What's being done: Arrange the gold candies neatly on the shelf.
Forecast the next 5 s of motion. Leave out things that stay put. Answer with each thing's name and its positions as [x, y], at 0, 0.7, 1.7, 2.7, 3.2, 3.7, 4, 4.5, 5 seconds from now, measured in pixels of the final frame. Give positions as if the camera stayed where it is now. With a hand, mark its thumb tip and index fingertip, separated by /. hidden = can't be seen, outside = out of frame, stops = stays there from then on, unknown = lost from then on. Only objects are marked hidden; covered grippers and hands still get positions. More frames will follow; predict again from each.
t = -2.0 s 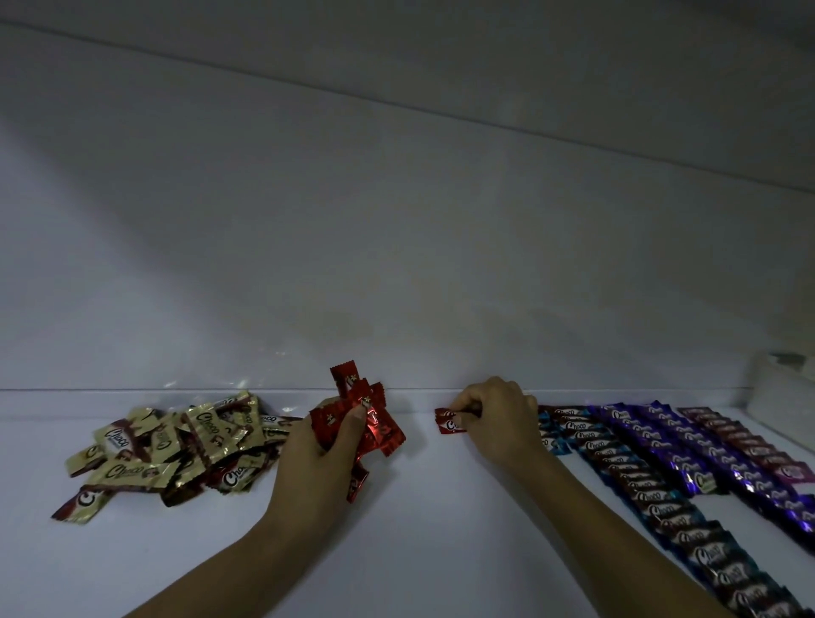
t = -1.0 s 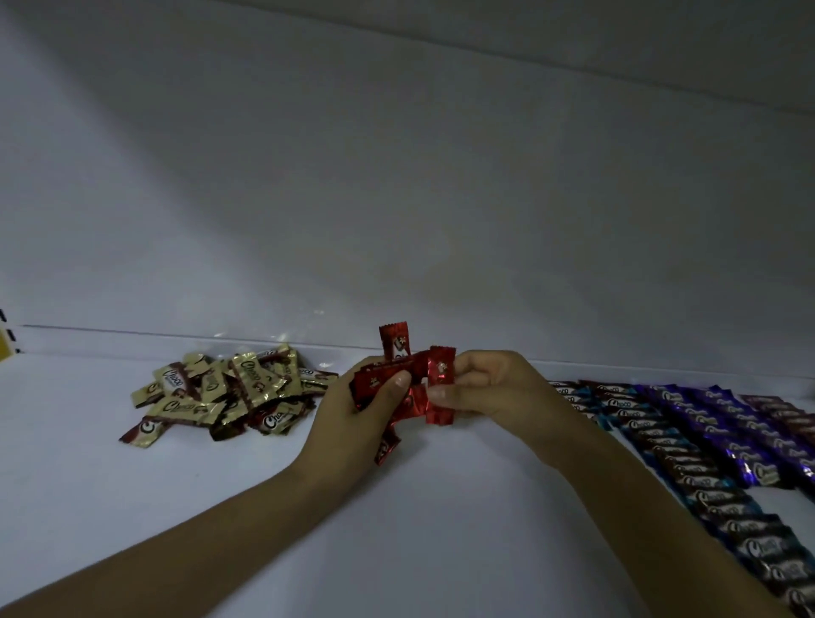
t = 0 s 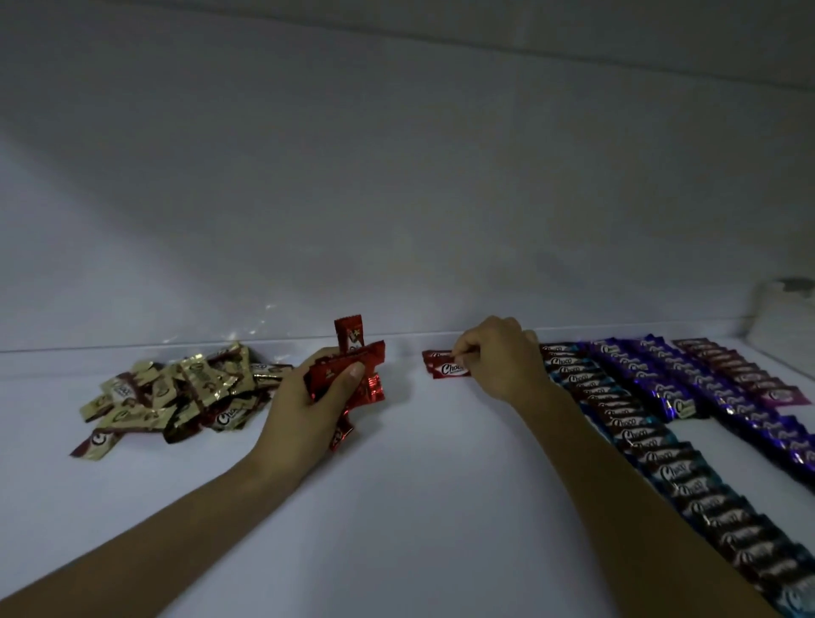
bunch of red candy packets: [349, 375] [359, 378] [376, 358] [403, 371] [371, 358] [374, 357] [379, 358] [381, 359] [387, 359]
red Choco candy packet: hidden hidden hidden [425, 361] [442, 365] [425, 403] [449, 422] [454, 380] [452, 378]
left hand: [360, 362]/[370, 358] [372, 368]/[380, 361] [381, 347]/[387, 340] [417, 360]/[421, 368] [376, 336]/[388, 358] [380, 336]/[391, 352] [385, 339]/[394, 355] [389, 340]/[397, 350] [393, 342]/[402, 348]
right hand: [459, 347]/[449, 349] [472, 336]/[455, 335] [434, 380]/[447, 357] [432, 354]/[427, 354] [464, 357]/[450, 347] [411, 395]/[413, 390] [433, 419]/[449, 404] [455, 367]/[453, 349] [452, 364]/[451, 341]

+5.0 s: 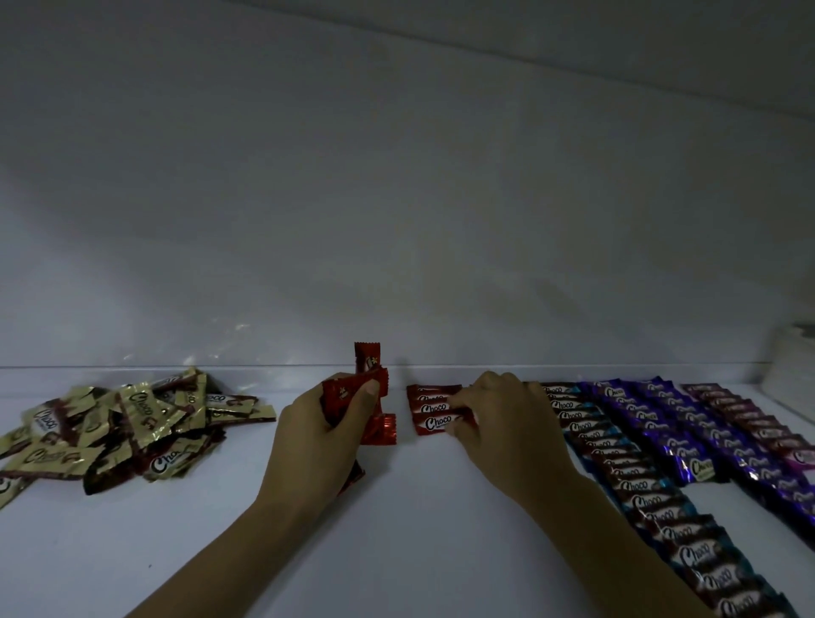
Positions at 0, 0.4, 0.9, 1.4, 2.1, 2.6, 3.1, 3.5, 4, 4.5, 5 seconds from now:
bunch of red candy packets: [362, 400] [362, 401] [382, 434] [363, 413] [364, 412] [364, 413] [380, 447] [366, 420] stops
red Choco candy packet: hidden hidden [428, 387] [435, 452] [446, 437] stops
red Choco candy packet: hidden hidden hidden hidden hidden hidden [400, 407] [420, 366] [460, 410] [439, 485] [448, 447]
left hand: [370, 380]/[381, 386] [372, 381]/[382, 390] [399, 404]/[418, 404] [373, 387]/[388, 380] [370, 388]/[387, 377] [370, 389]/[383, 375] [404, 405]/[423, 434] [377, 378]/[398, 396] [374, 377]/[391, 381] [365, 372]/[384, 375] [365, 370]/[384, 378]
right hand: [439, 405]/[440, 377] [438, 408]/[444, 384] [445, 368]/[441, 386] [454, 421]/[460, 432] [453, 423]/[452, 407] [449, 418]/[447, 397] [410, 406]/[397, 390] [447, 363]/[434, 372] [446, 402]/[437, 385] [432, 492]/[441, 467] [444, 435]/[448, 409]

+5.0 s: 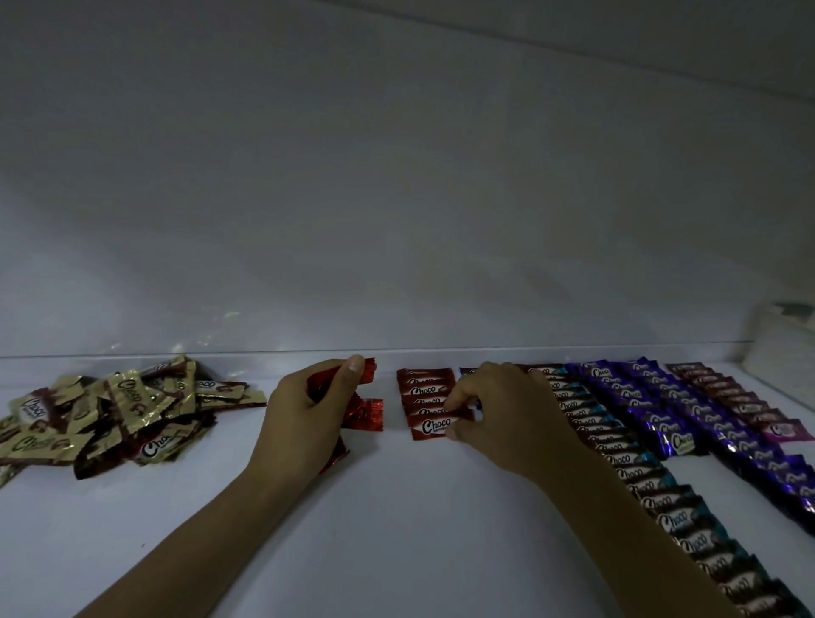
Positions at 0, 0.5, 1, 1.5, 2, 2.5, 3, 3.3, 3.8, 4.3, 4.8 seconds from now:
bunch of red candy packets: [352, 398] [352, 397] [359, 440] [364, 439] [364, 431] [366, 431] [365, 429] [353, 427] [356, 418] [329, 468] [339, 403]
red Choco candy packet: hidden hidden [380, 398] [395, 394] [444, 444] [444, 440] stops
red Choco candy packet: hidden hidden hidden hidden hidden hidden hidden [370, 427] [399, 368] [413, 376] [461, 443]
left hand: [353, 352]/[372, 361] [355, 352]/[375, 362] [362, 352]/[381, 438] [384, 395]/[399, 397] [376, 373]/[389, 381] [375, 372]/[389, 382] [374, 372]/[387, 383] [365, 362]/[382, 376] [367, 360]/[397, 382] [388, 400]/[399, 406] [381, 391]/[390, 384]
right hand: [433, 415]/[437, 391] [430, 421]/[433, 400] [396, 397]/[395, 388] [408, 393]/[411, 369] [451, 420]/[454, 425] [444, 414]/[450, 416] [431, 430]/[434, 411] [373, 423]/[377, 423] [434, 380]/[428, 386] [419, 383]/[430, 368] [454, 430]/[452, 425]

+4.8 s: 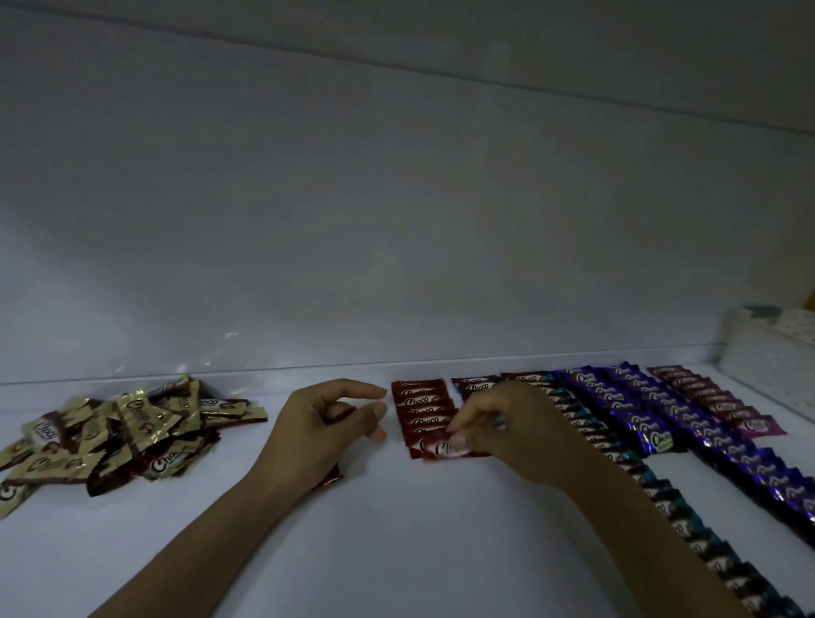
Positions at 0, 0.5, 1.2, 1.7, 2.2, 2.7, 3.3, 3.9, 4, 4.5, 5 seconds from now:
bunch of red candy packets: [337, 414] [339, 413] [351, 406] [351, 451] [357, 440] [363, 429] [362, 410] hidden hidden hidden hidden
red Choco candy packet: hidden hidden [361, 448] [399, 417] [410, 405] [451, 476] [445, 467] stops
red Choco candy packet: hidden hidden hidden hidden hidden hidden hidden [418, 386] [423, 385] [454, 425] [454, 482]
left hand: [377, 402]/[384, 395] [378, 397]/[385, 394] [323, 359]/[366, 380] [387, 409]/[389, 395] [396, 400]/[397, 410] [351, 375]/[385, 395] [345, 380]/[375, 380] [377, 376]/[384, 376] [386, 384]/[388, 388] [367, 408]/[380, 391] [433, 467]/[391, 392]
right hand: [447, 436]/[444, 432] [426, 436]/[425, 431] [365, 435]/[363, 436] [417, 390]/[412, 392] [419, 398]/[422, 398] [447, 467]/[450, 462] [432, 449]/[449, 446] [423, 399]/[412, 408] [431, 384]/[421, 399] [458, 410]/[451, 408] [438, 465]/[451, 466]

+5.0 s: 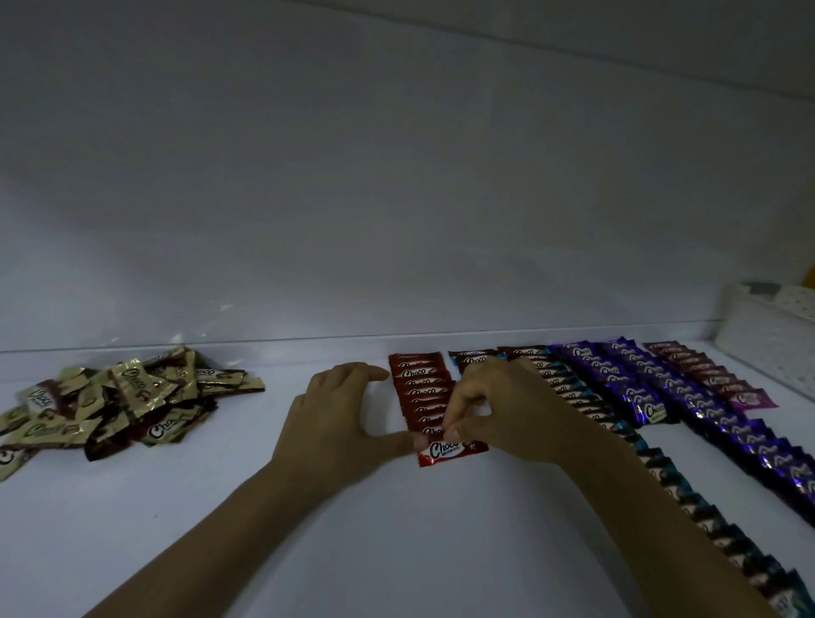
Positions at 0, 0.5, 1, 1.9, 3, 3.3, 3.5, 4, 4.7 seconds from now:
pile of gold candy packets: [121, 405] [121, 405] [121, 405] [117, 408] [90, 398] [108, 410] [57, 418] [7, 414] outside
bunch of gold candy packets: hidden hidden hidden hidden [154, 354] [61, 313] outside outside [217, 373]
gold Choco candy packet: hidden hidden hidden hidden hidden hidden hidden outside [201, 345]
left hand: [429, 435]/[388, 364] [424, 443]/[391, 364] [410, 405]/[381, 349] [147, 479]/[64, 395] [133, 354]/[150, 329] [29, 313]/[33, 286] outside outside [217, 366]/[233, 355]
right hand: [434, 434]/[447, 434] [437, 435]/[446, 431] [441, 373]/[437, 353] [177, 429]/[206, 377] [237, 320]/[212, 340] [157, 363]/[177, 345] [67, 398]/[139, 354] outside/[35, 386] [275, 372]/[269, 375]

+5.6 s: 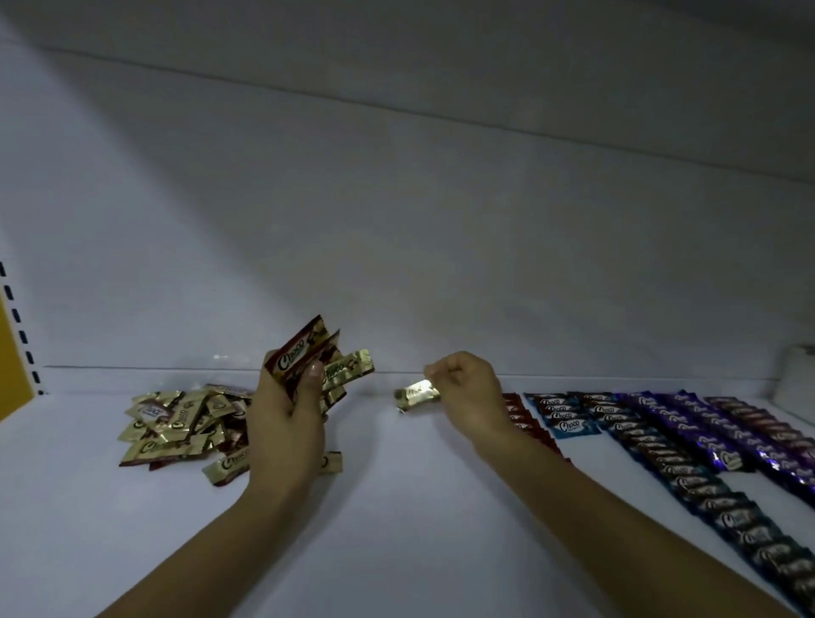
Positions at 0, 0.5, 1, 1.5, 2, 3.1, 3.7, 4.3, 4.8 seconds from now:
bunch of gold candy packets: [316, 367] [347, 387] [335, 378] [341, 375] [353, 386] [347, 387] [359, 392] [375, 409] [350, 392]
gold Choco candy packet: [418, 394] [445, 416] [438, 423] [419, 397] hidden [423, 392] stops
gold Choco candy packet: [348, 368] [373, 396] [358, 387] [366, 383] [382, 398] [429, 405] [425, 400] stops
gold Choco candy packet: [295, 348] [334, 368] [317, 361] [326, 358] [343, 364] [333, 361] [347, 366] [370, 364] [433, 412]
left hand: [311, 361]/[314, 345] [344, 380]/[354, 366] [331, 373]/[337, 362] [339, 373]/[347, 360] [359, 384]/[370, 374] [346, 376]/[356, 373] [358, 383]/[369, 384] [377, 393]/[389, 395] [346, 376]/[360, 382]
right hand: [430, 372]/[425, 373] [449, 417]/[456, 418] [444, 394]/[438, 402] [403, 417]/[418, 392] [388, 394]/[391, 392] [434, 394]/[429, 389] [414, 357]/[411, 365] [391, 362]/[388, 362] [439, 405]/[439, 402]

